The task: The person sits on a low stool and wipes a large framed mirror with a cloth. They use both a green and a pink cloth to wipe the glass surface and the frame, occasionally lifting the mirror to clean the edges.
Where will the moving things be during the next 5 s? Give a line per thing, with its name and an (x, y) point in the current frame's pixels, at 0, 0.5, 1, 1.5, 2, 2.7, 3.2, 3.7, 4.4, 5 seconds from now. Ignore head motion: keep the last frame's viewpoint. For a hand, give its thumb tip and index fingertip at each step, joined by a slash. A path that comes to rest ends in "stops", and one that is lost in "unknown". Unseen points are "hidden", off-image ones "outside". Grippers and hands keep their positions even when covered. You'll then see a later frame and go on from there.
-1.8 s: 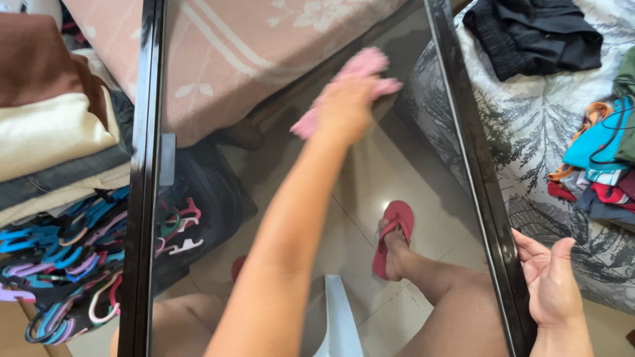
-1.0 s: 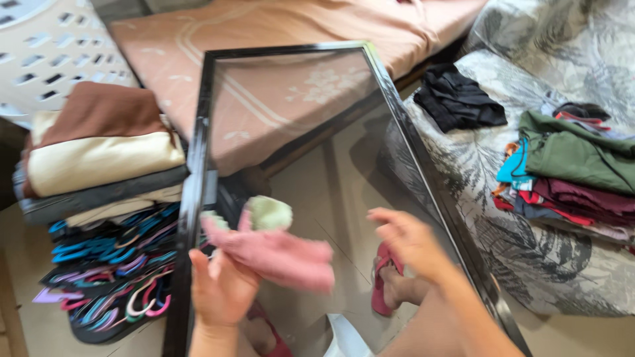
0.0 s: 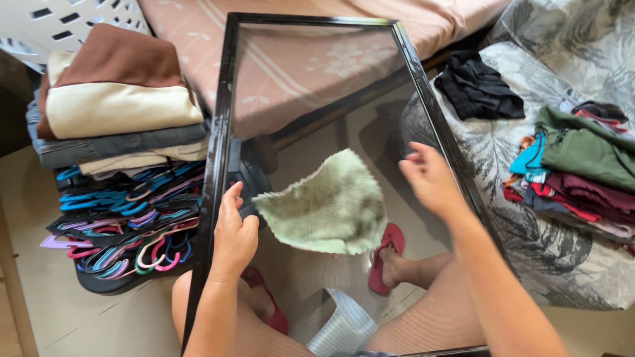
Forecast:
large black-framed see-through panel: (331, 134) (332, 126) (340, 115) (348, 117) (346, 112) (350, 116) (355, 116) (349, 109) (344, 112) (346, 121)
two-sided green and pink cloth: (325, 206) (322, 199) (308, 125) (358, 248) (353, 143) (389, 169) (421, 226) (401, 135) (374, 128) (313, 203)
left hand: (252, 216)/(242, 184) (350, 237)/(356, 201) (340, 142)/(327, 116) (377, 288)/(390, 245) (382, 165)/(373, 133) (408, 188)/(412, 156) (449, 263)/(450, 224) (431, 140)/(424, 116) (391, 130)/(379, 110) (322, 227)/(335, 204)
right hand: (406, 165)/(409, 150) (467, 189)/(462, 186) (469, 183)/(457, 180) (473, 180)/(458, 179) (472, 179)/(454, 178) (468, 181)/(452, 181) (478, 179)/(452, 182) (480, 179)/(449, 182) (480, 181)/(452, 184) (489, 180)/(458, 183)

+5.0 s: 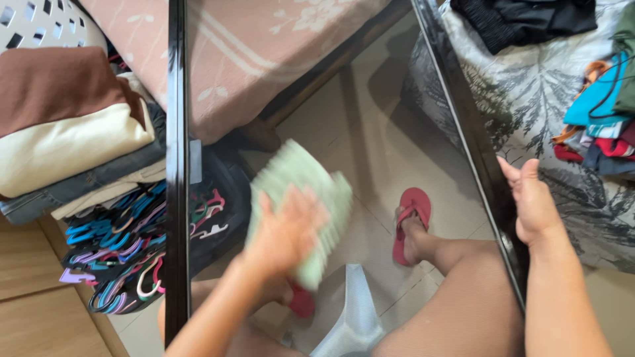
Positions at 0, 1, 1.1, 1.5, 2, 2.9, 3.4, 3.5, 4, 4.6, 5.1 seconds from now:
large black-framed see-through panel: (321, 109) (319, 106) (319, 107) (308, 107) (326, 106) (325, 101) (322, 105) (324, 102) (325, 101) (326, 99) (325, 107)
two-sided green and pink cloth: (298, 212) (377, 270) (378, 261) (364, 106) (317, 280) (266, 228) (220, 150) (218, 134) (200, 293) (206, 168) (248, 240)
left hand: (311, 238)/(323, 212) (396, 319)/(412, 272) (400, 301)/(414, 256) (400, 108)/(386, 76) (343, 324)/(341, 274) (295, 237)/(278, 202) (250, 139)/(229, 114) (245, 127)/(227, 102) (228, 291)/(207, 258) (236, 166)/(219, 139) (285, 237)/(273, 199)
right hand: (532, 161)/(491, 160) (527, 163)/(486, 159) (526, 162)/(485, 160) (519, 163)/(482, 161) (537, 153)/(495, 153) (542, 152)/(494, 155) (542, 155)/(495, 157) (544, 155)/(495, 157) (540, 158)/(497, 158) (545, 152)/(497, 152) (540, 155)/(494, 154)

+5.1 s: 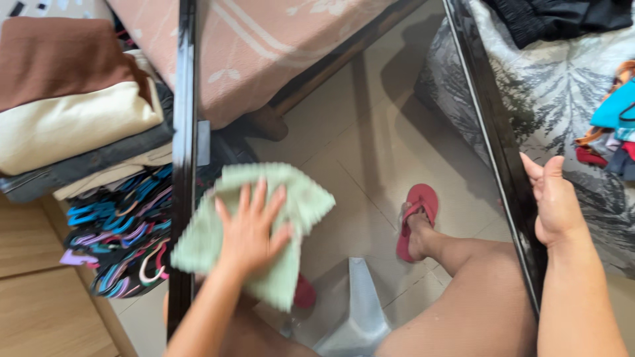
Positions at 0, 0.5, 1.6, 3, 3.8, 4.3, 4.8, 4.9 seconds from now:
large black-framed see-through panel: (337, 97) (334, 99) (332, 98) (316, 95) (312, 91) (313, 100) stops
two-sided green and pink cloth: (254, 230) (266, 156) (363, 216) (424, 216) (450, 233) (446, 156) (487, 326) (487, 325)
left hand: (292, 229)/(281, 190) (301, 160)/(283, 129) (395, 248)/(389, 204) (450, 244)/(464, 199) (493, 273)/(498, 221) (498, 175)/(481, 124) outside/(554, 348) outside/(526, 347)
right hand: (558, 156)/(508, 153) (557, 156)/(509, 154) (551, 161)/(503, 157) (535, 168)/(493, 163) (571, 175)/(503, 164) outside/(582, 158) outside/(617, 156) (615, 203)/(581, 159)

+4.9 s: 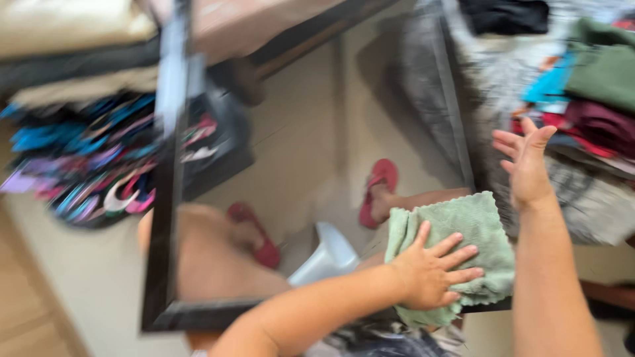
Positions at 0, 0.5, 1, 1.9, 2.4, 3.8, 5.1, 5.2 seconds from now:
large black-framed see-through panel: (314, 61) (333, 54) (334, 56) (340, 65) (334, 65) (334, 62) (325, 64) (326, 65)
two-sided green and pink cloth: (450, 256) (237, 267) (220, 159) (212, 185) (237, 95) (323, 170) (343, 55) (365, 90)
left hand: (457, 297)/(481, 271) (235, 333)/(247, 274) (235, 167)/(224, 134) (231, 190)/(219, 156) (263, 114)/(255, 80) (344, 190)/(347, 151) (370, 68)/(360, 38) (387, 115)/(380, 79)
right hand: (552, 134)/(526, 119) (480, 127)/(509, 121) (505, 126)/(505, 142) (504, 129)/(505, 142) (501, 132)/(502, 138) (497, 137)/(503, 136) (484, 141)/(492, 140) (483, 142)/(493, 140)

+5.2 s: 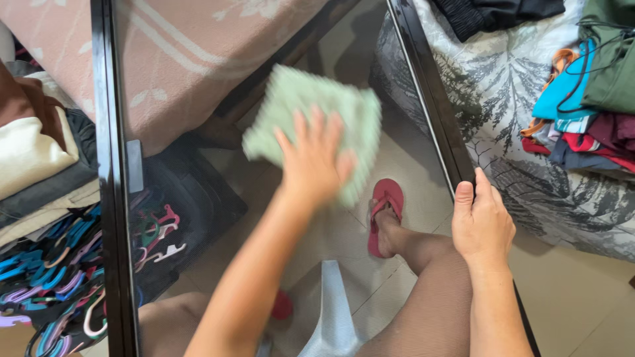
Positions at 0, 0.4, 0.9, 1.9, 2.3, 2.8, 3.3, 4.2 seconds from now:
two-sided green and pink cloth: (317, 133) (377, 215) (386, 107) (199, 140) (237, 202) (258, 130) (359, 261) (328, 103)
left hand: (349, 157)/(333, 116) (397, 243)/(406, 196) (424, 136)/(409, 93) (241, 132)/(223, 100) (276, 214)/(258, 176) (297, 133)/(286, 96) (401, 307)/(401, 251) (359, 115)/(347, 80)

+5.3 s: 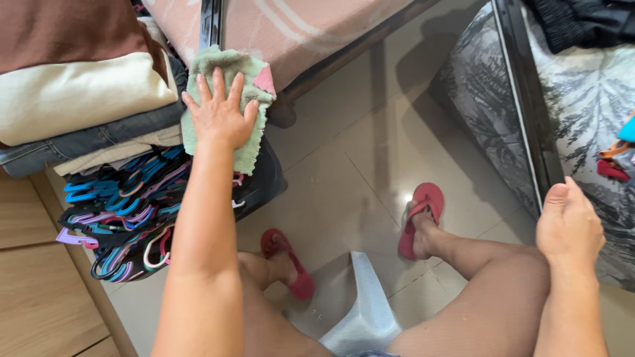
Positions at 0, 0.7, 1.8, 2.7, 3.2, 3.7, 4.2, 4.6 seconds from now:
large black-framed see-through panel: (365, 89) (365, 87) (355, 87) (359, 75) (342, 86) (356, 161) (447, 194) (122, 179)
two-sided green and pink cloth: (228, 107) (292, 159) (344, 77) (435, 79) (466, 224) (475, 182) (458, 30) hidden
left hand: (256, 102)/(239, 72) (321, 161)/(312, 127) (385, 74)/(372, 42) (473, 81)/(463, 48) (525, 246)/(501, 196) (578, 196)/(532, 144) outside unknown
right hand: (559, 183)/(569, 177) (553, 183)/(563, 176) (539, 187)/(544, 179) (531, 189)/(535, 180) (579, 197)/(515, 188) outside (541, 283)/(438, 249) (318, 246)/(309, 237)

